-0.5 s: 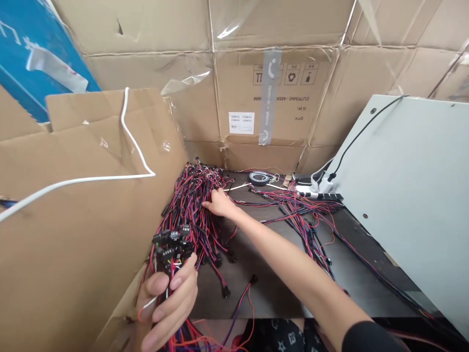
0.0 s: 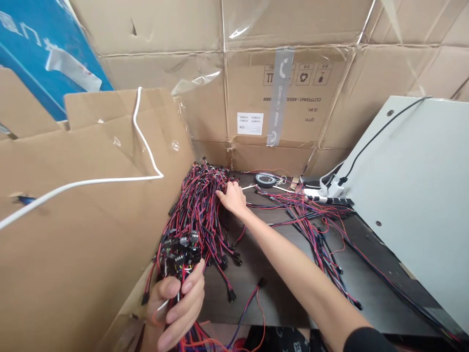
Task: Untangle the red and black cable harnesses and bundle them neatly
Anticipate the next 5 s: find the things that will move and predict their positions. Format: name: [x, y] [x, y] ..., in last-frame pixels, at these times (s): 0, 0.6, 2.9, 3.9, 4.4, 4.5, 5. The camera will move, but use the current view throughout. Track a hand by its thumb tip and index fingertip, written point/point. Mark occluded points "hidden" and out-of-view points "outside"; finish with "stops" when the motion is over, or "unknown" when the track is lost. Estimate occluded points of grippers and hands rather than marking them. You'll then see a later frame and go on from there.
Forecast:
bundle of red and black cable harnesses: [182, 276] [180, 277] [184, 283] [224, 259] [234, 240] [231, 237] [221, 264]
red and black cable harness: hidden hidden [276, 204] [329, 112] [338, 135] [329, 137] [329, 121]
left hand: [183, 292]/[181, 294] [173, 285]/[179, 289] [171, 303]/[174, 310] [221, 235]/[217, 235] [235, 185]/[230, 193] [233, 190]/[227, 197] [217, 225]/[213, 226]
right hand: [217, 192]/[223, 190] [235, 177]/[233, 177] [246, 212]/[250, 208] [383, 42]/[393, 45] [364, 87]/[368, 90] [356, 99]/[360, 99] [380, 64]/[381, 71]

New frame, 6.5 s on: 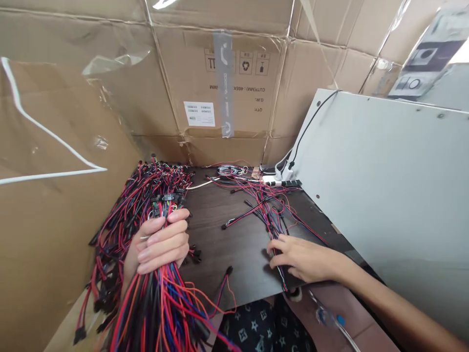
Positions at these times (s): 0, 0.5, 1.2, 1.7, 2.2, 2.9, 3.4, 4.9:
bundle of red and black cable harnesses: [161, 274] [205, 258] [199, 264] [218, 268] [193, 293] [183, 300] [210, 286] [195, 289]
red and black cable harness: [271, 230] [339, 142] [301, 141] [221, 261] hidden hidden hidden hidden
red and black cable harness: hidden hidden hidden hidden [245, 220] [289, 162] [212, 275] hidden
left hand: [159, 228]/[159, 222] [213, 215]/[203, 218] [207, 221]/[200, 221] [216, 221]/[219, 222] [201, 263]/[199, 254] [195, 254]/[192, 254] [219, 239]/[210, 236] [206, 245]/[203, 237]
right hand: [289, 266]/[276, 272] [403, 86]/[391, 100] [317, 93]/[321, 102] [189, 208]/[209, 210] [241, 242]/[235, 247] [308, 117]/[324, 107] [182, 225]/[207, 214] unknown

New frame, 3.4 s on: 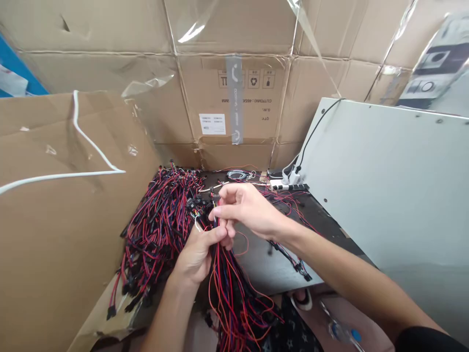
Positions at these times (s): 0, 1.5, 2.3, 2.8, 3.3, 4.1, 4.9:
bundle of red and black cable harnesses: [224, 266] [211, 271] [207, 270] [213, 239] [225, 240] [226, 235] [218, 228]
red and black cable harness: hidden hidden [286, 132] [256, 184] [232, 223] hidden hidden
red and black cable harness: hidden hidden hidden hidden hidden [265, 234] [311, 191]
left hand: [232, 227]/[223, 227] [220, 235]/[217, 229] [217, 234]/[216, 227] [216, 196]/[215, 191] [230, 193]/[227, 196] [215, 193]/[211, 193] [204, 191]/[197, 194]

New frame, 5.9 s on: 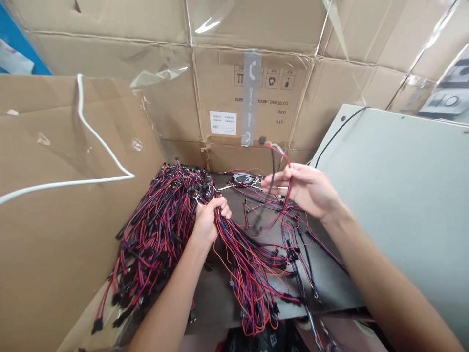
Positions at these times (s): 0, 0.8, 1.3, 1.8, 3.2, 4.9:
bundle of red and black cable harnesses: [236, 249] [233, 251] [225, 242] [225, 247] [237, 242] [215, 234]
red and black cable harness: [284, 186] [235, 250] hidden hidden hidden hidden
red and black cable harness: hidden [267, 198] [262, 196] [292, 163] [236, 235] hidden
left hand: [227, 199]/[221, 201] [225, 200]/[220, 204] [212, 198]/[212, 197] [221, 203]/[214, 200] [222, 197]/[213, 203] [195, 193]/[188, 198]
right hand: [288, 166]/[293, 174] [226, 219]/[215, 214] [240, 193]/[239, 193] [297, 130]/[292, 140] [226, 226]/[226, 226] [335, 157]/[335, 162]

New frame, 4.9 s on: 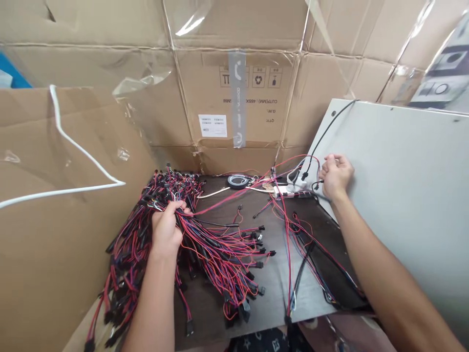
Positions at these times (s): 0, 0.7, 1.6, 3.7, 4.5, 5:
bundle of red and black cable harnesses: [209, 242] [212, 244] [211, 247] [205, 266] [214, 265] [215, 264]
red and black cable harness: [282, 186] [287, 257] [288, 185] [330, 130] [250, 244] hidden
left hand: [185, 202]/[179, 207] [193, 199]/[187, 206] [193, 201]/[186, 208] [202, 205]/[195, 208] [206, 205]/[198, 213] [207, 205]/[199, 212]
right hand: [326, 154]/[327, 160] [234, 219]/[230, 209] [292, 136]/[305, 150] outside [254, 203]/[246, 209] [260, 235]/[259, 239]

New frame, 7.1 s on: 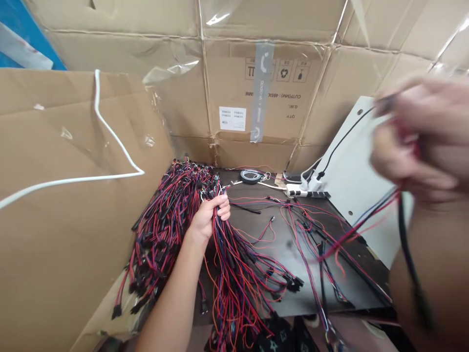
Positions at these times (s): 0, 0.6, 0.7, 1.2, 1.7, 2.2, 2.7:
bundle of red and black cable harnesses: [231, 254] [233, 254] [235, 254] [236, 251] [210, 249] [212, 252] [216, 253]
red and black cable harness: [381, 203] [239, 247] [240, 247] hidden hidden hidden hidden
red and black cable harness: [267, 203] [267, 203] [267, 203] [267, 203] [264, 202] [271, 195] [327, 135]
left hand: [230, 197]/[222, 199] [236, 200]/[228, 203] [238, 203]/[231, 201] [228, 203]/[229, 198] [203, 199]/[206, 190] [208, 200]/[212, 193] [214, 201]/[217, 195]
right hand: [369, 105]/[364, 116] [220, 190]/[234, 192] [222, 191]/[233, 194] [274, 211]/[265, 213] [251, 213]/[249, 212] [272, 192]/[273, 192] [334, 116]/[341, 117]

